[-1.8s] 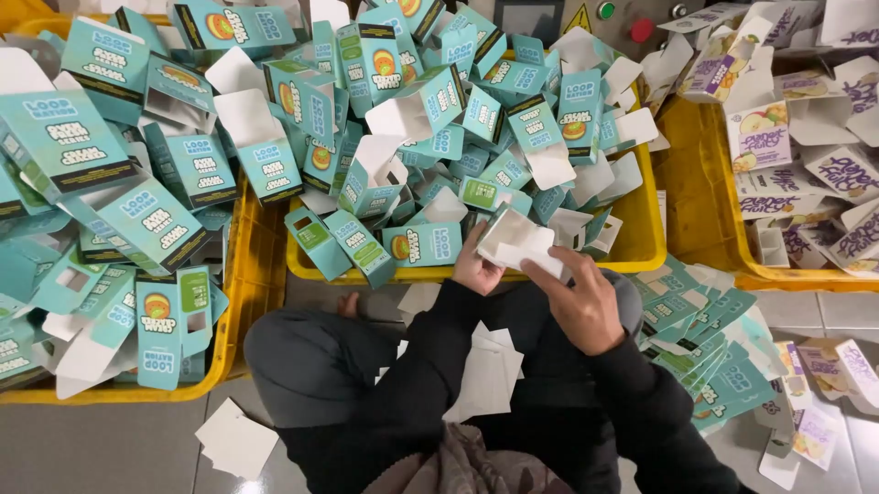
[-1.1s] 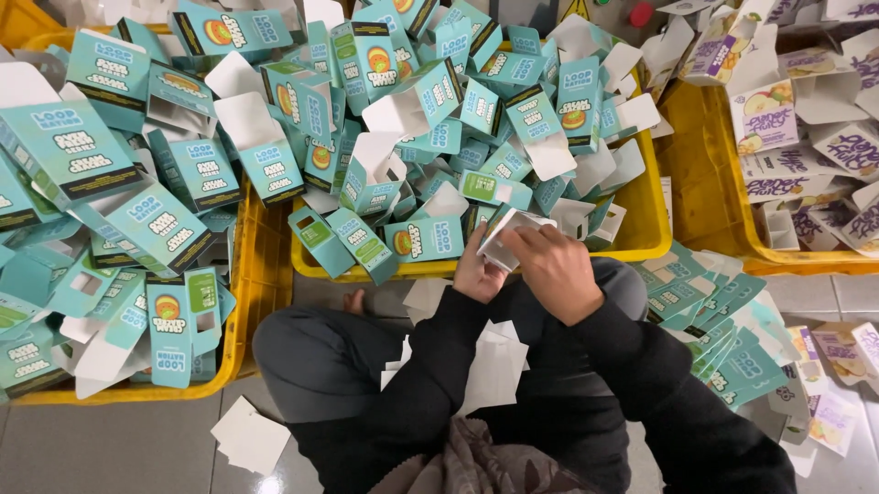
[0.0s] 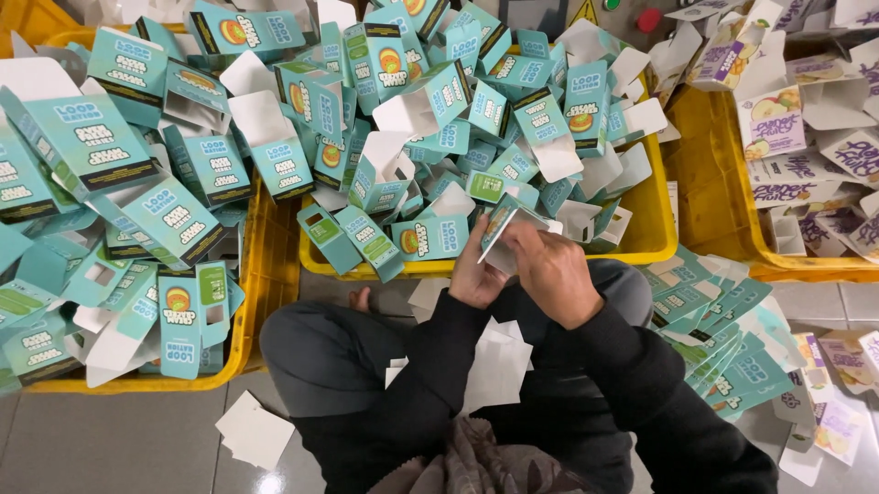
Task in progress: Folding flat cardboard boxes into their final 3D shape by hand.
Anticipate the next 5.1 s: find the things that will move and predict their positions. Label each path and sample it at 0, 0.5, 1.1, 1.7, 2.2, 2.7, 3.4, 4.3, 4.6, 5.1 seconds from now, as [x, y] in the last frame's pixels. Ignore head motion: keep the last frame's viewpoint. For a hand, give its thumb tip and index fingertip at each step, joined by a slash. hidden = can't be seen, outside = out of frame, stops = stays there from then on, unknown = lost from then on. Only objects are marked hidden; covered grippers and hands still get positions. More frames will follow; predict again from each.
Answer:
teal cardboard box: [510, 235] [498, 245] [543, 270] [528, 103] [510, 140] stops
left hand: [483, 213]/[497, 216] [475, 222]/[492, 230] [424, 283]/[454, 275] [390, 296]/[421, 271] [399, 293]/[422, 273] [394, 296]/[419, 270] [393, 288]/[422, 264] [399, 289]/[425, 267] [395, 286]/[421, 264] [465, 305]/[473, 268]
right hand: [510, 235]/[509, 237] [500, 274]/[490, 268] [545, 292]/[556, 244] [560, 130]/[574, 115] [552, 146]/[582, 118] [584, 157]/[608, 106] [659, 277]/[705, 272] [658, 280]/[668, 267] [670, 278]/[676, 277] [753, 273]/[758, 269]

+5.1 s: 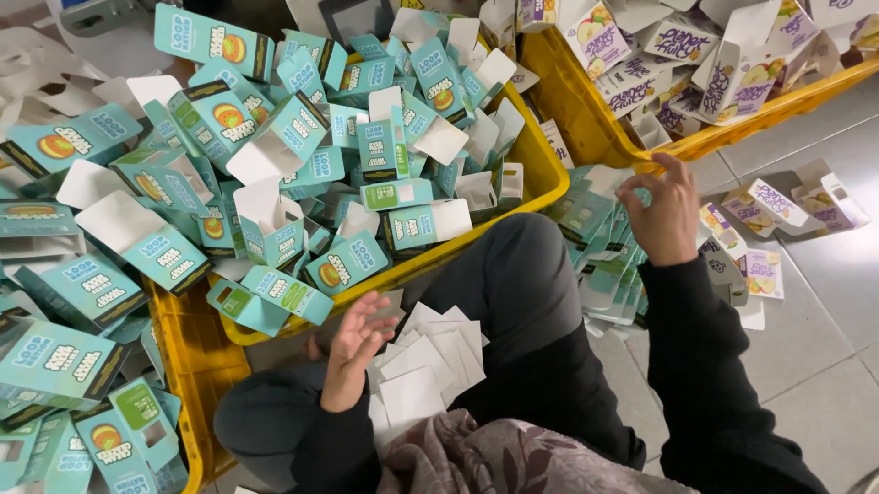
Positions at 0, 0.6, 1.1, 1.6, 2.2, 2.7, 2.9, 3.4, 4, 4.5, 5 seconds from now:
teal cardboard box: hidden [610, 188] [613, 177] [400, 325] [361, 308] [360, 310] [316, 322] [370, 325] [377, 353] [377, 332] [380, 334]
left hand: [379, 338]/[376, 294] [392, 346]/[391, 311] [385, 342]/[382, 305] [378, 362]/[397, 315] [349, 313]/[356, 331] [418, 366]/[327, 286] [370, 340]/[328, 302] [350, 342]/[276, 306] [371, 359]/[331, 311] [409, 354]/[326, 301] [409, 359]/[331, 299]
right hand: [624, 192]/[627, 187] [574, 200]/[595, 206] [626, 189]/[641, 193] [430, 294]/[438, 299] [410, 299]/[373, 303] [348, 367]/[356, 267] [369, 393]/[341, 310] [375, 318]/[369, 254] [391, 321]/[396, 298] [386, 298]/[383, 293] [384, 298]/[371, 290]

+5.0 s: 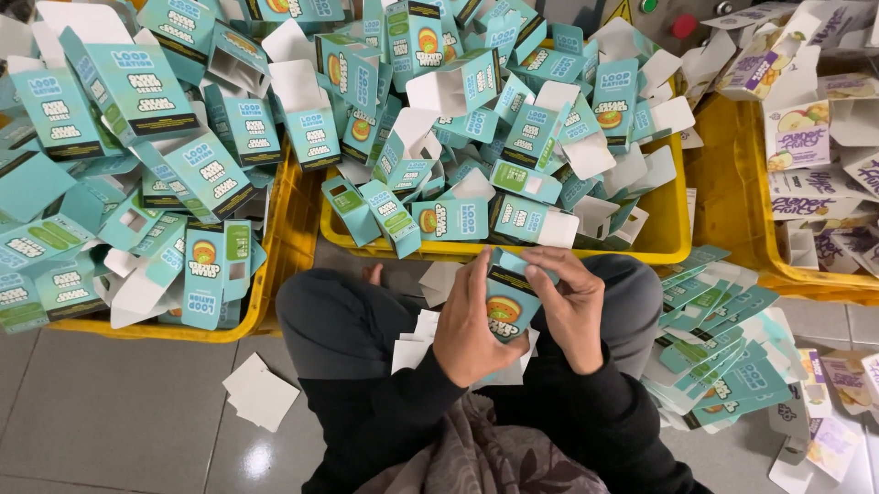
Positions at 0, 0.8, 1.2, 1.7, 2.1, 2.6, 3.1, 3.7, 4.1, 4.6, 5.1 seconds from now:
teal cardboard box: [511, 295] [505, 295] [504, 291] [442, 250] [443, 251] [428, 254] [431, 248] [440, 263] [441, 261] [492, 250] [511, 254]
white card insert: hidden hidden hidden [472, 337] [470, 348] [683, 265] [640, 297] [641, 290] [644, 298] [656, 274] [544, 251]
left hand: [524, 330]/[489, 244] [522, 328]/[479, 241] [526, 320]/[477, 233] [420, 220]/[468, 229] [420, 221]/[467, 230] [418, 225]/[464, 224] [434, 214]/[471, 223] [438, 233]/[473, 235] [433, 230]/[476, 239] [482, 228]/[504, 238] [497, 233]/[518, 250]
right hand: [529, 268]/[524, 255] [518, 284]/[514, 253] [514, 283]/[513, 249] [484, 350]/[485, 319] [478, 361]/[482, 328] [675, 295]/[676, 299] [634, 328]/[634, 318] [619, 301]/[641, 267] [631, 303]/[638, 296] [655, 290]/[669, 265] [551, 260]/[538, 262]

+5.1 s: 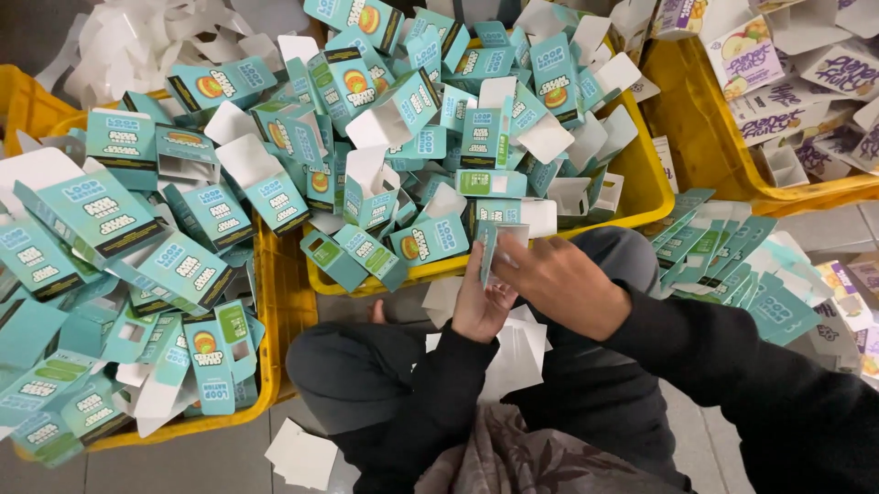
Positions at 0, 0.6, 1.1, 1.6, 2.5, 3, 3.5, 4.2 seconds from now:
teal cardboard box: [500, 250] [492, 251] [481, 246] [469, 260] [617, 163] stops
teal cardboard box: hidden hidden hidden hidden hidden [715, 216] [716, 212] [527, 302]
left hand: [471, 239]/[499, 248] [462, 236]/[489, 248] [450, 232]/[478, 243] [445, 244]/[441, 245] [389, 285]/[411, 276] [395, 284]/[412, 276] [398, 284]/[412, 276] [471, 343]/[530, 292]
right hand: [516, 256]/[506, 262] [502, 255]/[500, 262] [493, 252]/[479, 254] [477, 307]/[483, 282] [619, 190]/[627, 144] [690, 224]/[703, 233] [689, 221]/[702, 228] [563, 284]/[564, 283]

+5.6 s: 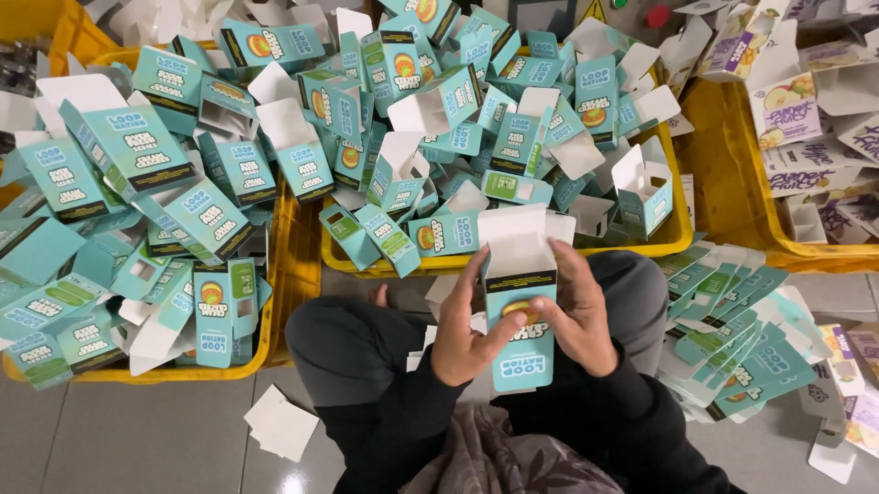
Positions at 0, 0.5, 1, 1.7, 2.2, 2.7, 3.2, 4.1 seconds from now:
teal cardboard box: [519, 299] [512, 320] [508, 295] [504, 299] [507, 301] [505, 302] [507, 305] [445, 270]
left hand: [527, 321]/[488, 248] [510, 316]/[495, 284] [533, 333]/[469, 258] [526, 333]/[463, 259] [530, 338]/[476, 265] [526, 339]/[466, 261] [524, 339]/[469, 258] [424, 251]/[453, 258]
right hand: [535, 299]/[555, 235] [525, 300]/[539, 296] [525, 287]/[556, 248] [522, 287]/[515, 273] [523, 277]/[511, 265] [503, 308]/[500, 266] [506, 300]/[500, 266] [484, 377]/[486, 330]

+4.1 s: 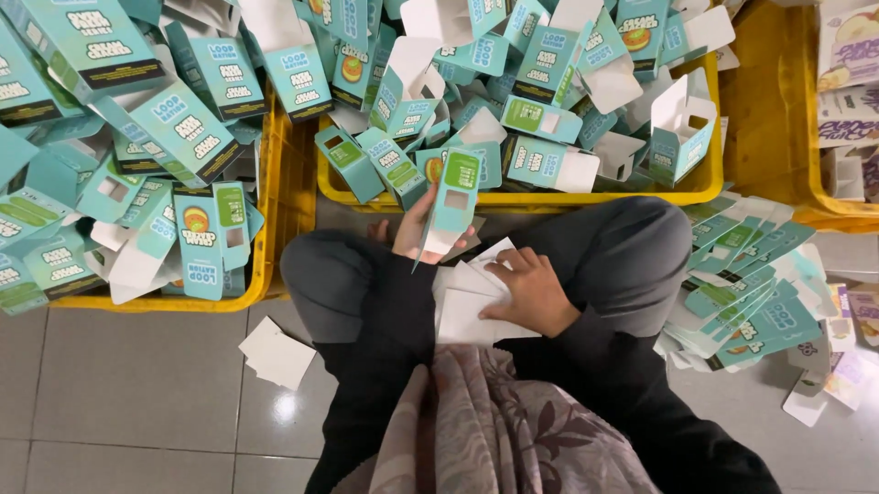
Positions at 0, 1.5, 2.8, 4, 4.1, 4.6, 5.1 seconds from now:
teal cardboard box: [452, 203] [447, 203] [513, 203] [532, 215] [533, 213] [528, 211] [523, 221]
white card insert: [481, 285] [670, 219] [688, 202] hidden hidden hidden hidden
left hand: [429, 180]/[461, 190] [430, 188]/[464, 191] [489, 186]/[512, 202] [505, 177]/[524, 198] [505, 176]/[524, 196] [502, 175]/[519, 202] [502, 193]/[516, 207]
right hand: [484, 317]/[490, 270] [672, 244]/[670, 241] [690, 224]/[711, 188] [567, 242]/[537, 236] [577, 238]/[535, 227] [553, 215]/[541, 225] [527, 253]/[533, 248]

